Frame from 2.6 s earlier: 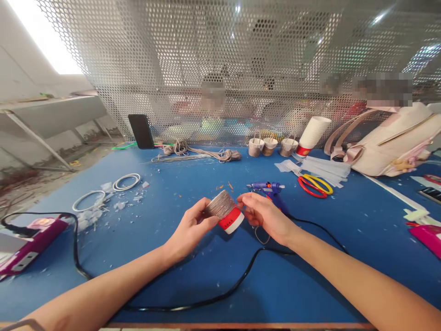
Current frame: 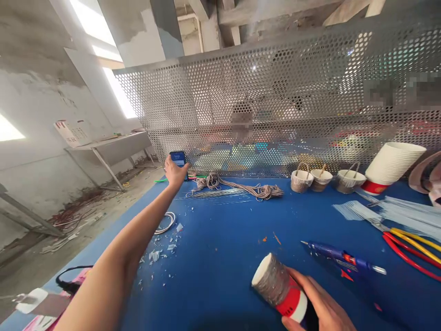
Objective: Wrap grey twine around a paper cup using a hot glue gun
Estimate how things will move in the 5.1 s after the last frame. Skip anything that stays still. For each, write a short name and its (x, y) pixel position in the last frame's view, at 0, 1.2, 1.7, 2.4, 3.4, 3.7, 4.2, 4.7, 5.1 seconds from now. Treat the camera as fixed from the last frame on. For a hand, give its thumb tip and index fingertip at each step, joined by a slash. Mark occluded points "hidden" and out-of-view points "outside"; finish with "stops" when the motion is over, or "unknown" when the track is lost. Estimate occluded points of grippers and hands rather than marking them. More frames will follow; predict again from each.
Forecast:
red and white paper cup wrapped in twine: hidden (292, 280) (296, 291) (292, 281) (305, 308) (304, 300) (288, 277) stops
blue hot glue gun: (343, 260) (343, 260) (352, 260) (402, 293) (374, 324) (383, 330) outside outside outside
strand of grey twine: outside outside outside outside (325, 319) (334, 325) outside stops
left hand: (188, 165)/(170, 155) (287, 293)/(285, 278) (285, 292)/(293, 293) (281, 292)/(286, 295) (299, 311)/(294, 308) outside/(303, 310) (300, 306)/(290, 283) (290, 306)/(288, 292) (289, 306)/(288, 294)

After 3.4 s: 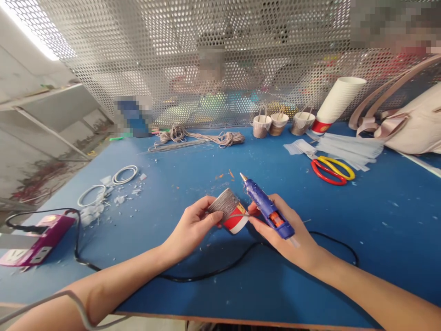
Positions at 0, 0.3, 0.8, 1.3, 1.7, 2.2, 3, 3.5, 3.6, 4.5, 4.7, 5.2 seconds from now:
red and white paper cup wrapped in twine: (229, 211) (230, 206) (221, 196) (222, 196) (222, 196) (222, 197) (223, 198) (223, 200) stops
blue hot glue gun: (266, 208) (269, 210) (276, 226) (264, 228) (264, 229) (261, 236) (266, 231) (270, 226) (270, 225) (272, 220) (272, 222) (267, 229)
strand of grey twine: (247, 216) (249, 217) (239, 226) stops
left hand: (223, 212)/(224, 212) (231, 221)/(229, 212) (225, 209)/(224, 199) (221, 212)/(223, 205) (221, 212)/(222, 207) (220, 213)/(220, 209) (218, 214)/(220, 209) (217, 216)/(223, 208) (217, 215)/(224, 208) (219, 217)/(225, 206) stops
right hand: (253, 218)/(256, 210) (256, 221)/(257, 215) (259, 234)/(260, 228) (253, 233)/(261, 237) (255, 234)/(264, 239) (256, 241)/(265, 246) (257, 234)/(268, 241) (260, 232)/(273, 241) (260, 232)/(275, 241) (261, 227)/(281, 238) (260, 228)/(280, 239) (258, 234)/(276, 244)

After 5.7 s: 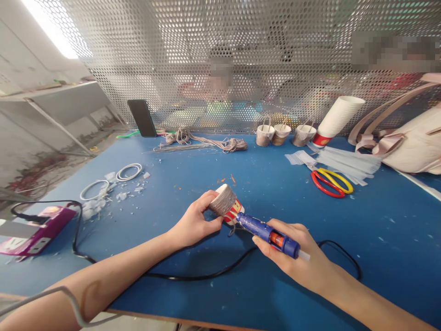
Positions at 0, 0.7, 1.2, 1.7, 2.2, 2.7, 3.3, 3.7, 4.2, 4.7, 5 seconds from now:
blue hot glue gun: (267, 234) (264, 238) (273, 227) (275, 222) (275, 224) (292, 212) (274, 230) (274, 230) (278, 221) (276, 222) (265, 238)
right hand: (258, 240)/(275, 251) (256, 243)/(275, 252) (261, 232)/(279, 244) (264, 229)/(273, 242) (264, 232)/(274, 245) (283, 226)/(279, 229) (264, 236)/(274, 242) (264, 236)/(279, 244) (266, 228)/(284, 239) (265, 230)/(282, 239) (258, 244)/(273, 251)

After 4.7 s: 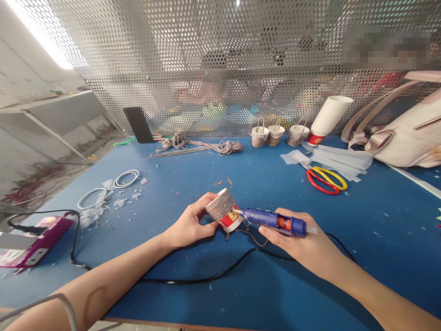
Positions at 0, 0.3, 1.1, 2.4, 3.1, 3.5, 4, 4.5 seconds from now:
red and white paper cup wrapped in twine: (224, 211) (226, 208) (223, 208) (202, 188) (210, 212) (209, 210) (210, 214) (209, 216)
blue hot glue gun: (272, 222) (262, 238) (280, 203) (270, 195) stops
strand of grey twine: (257, 242) (257, 242) (257, 242) (228, 246) (217, 211) (217, 214) (216, 224) (219, 221)
left hand: (220, 223)/(227, 208) (222, 222)/(228, 211) (220, 219)/(224, 204) (204, 204)/(202, 185) (207, 218)/(216, 204) (211, 218)/(207, 210) (211, 224)/(203, 219) (208, 226)/(201, 222)
right hand: (261, 229)/(278, 238) (254, 244)/(269, 250) (269, 209)/(273, 220) (211, 203)/(221, 196) (221, 207)/(222, 212) (222, 211)/(222, 216) (222, 221)/(221, 226) (224, 219)/(223, 225)

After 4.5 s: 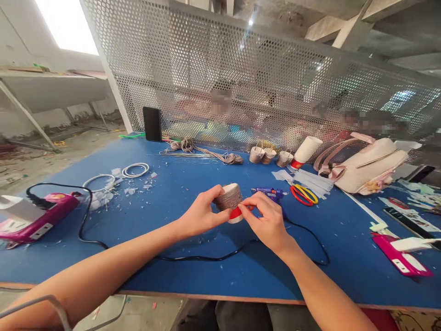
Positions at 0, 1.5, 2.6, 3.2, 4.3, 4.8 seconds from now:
strand of grey twine: (240, 205) (240, 203) (284, 226) (284, 226) (239, 202) (238, 203)
right hand: (242, 205)/(242, 209) (240, 202)/(242, 207) (231, 212)/(234, 195) (232, 207)/(240, 190) (242, 201)/(242, 205) (241, 202)/(242, 207)

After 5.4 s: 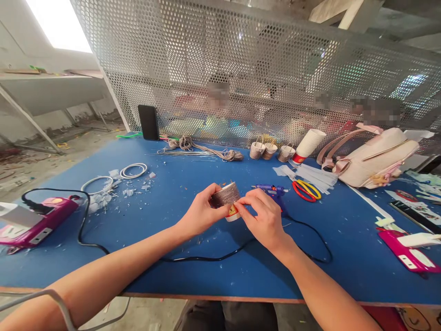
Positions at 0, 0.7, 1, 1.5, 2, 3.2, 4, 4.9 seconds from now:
red and white paper cup wrapped in twine: (228, 201) (228, 202) (225, 192) (223, 184) (223, 189) (226, 193) stops
blue hot glue gun: (274, 191) (274, 191) (274, 191) (274, 191) (274, 184) (265, 207) (268, 207) (273, 206)
strand of grey twine: (236, 203) (236, 203) (234, 207) (246, 227) stops
left hand: (230, 206)/(222, 203) (232, 206)/(221, 204) (227, 197)/(217, 197) (224, 192)/(215, 192) (223, 197)/(215, 195) (227, 202)/(220, 200) stops
right hand: (239, 202)/(239, 207) (239, 202)/(240, 206) (238, 210)/(237, 211) (285, 203)/(285, 201) (264, 195)/(263, 198) (253, 221)/(258, 225) (255, 221)/(259, 226) (258, 219)/(266, 227)

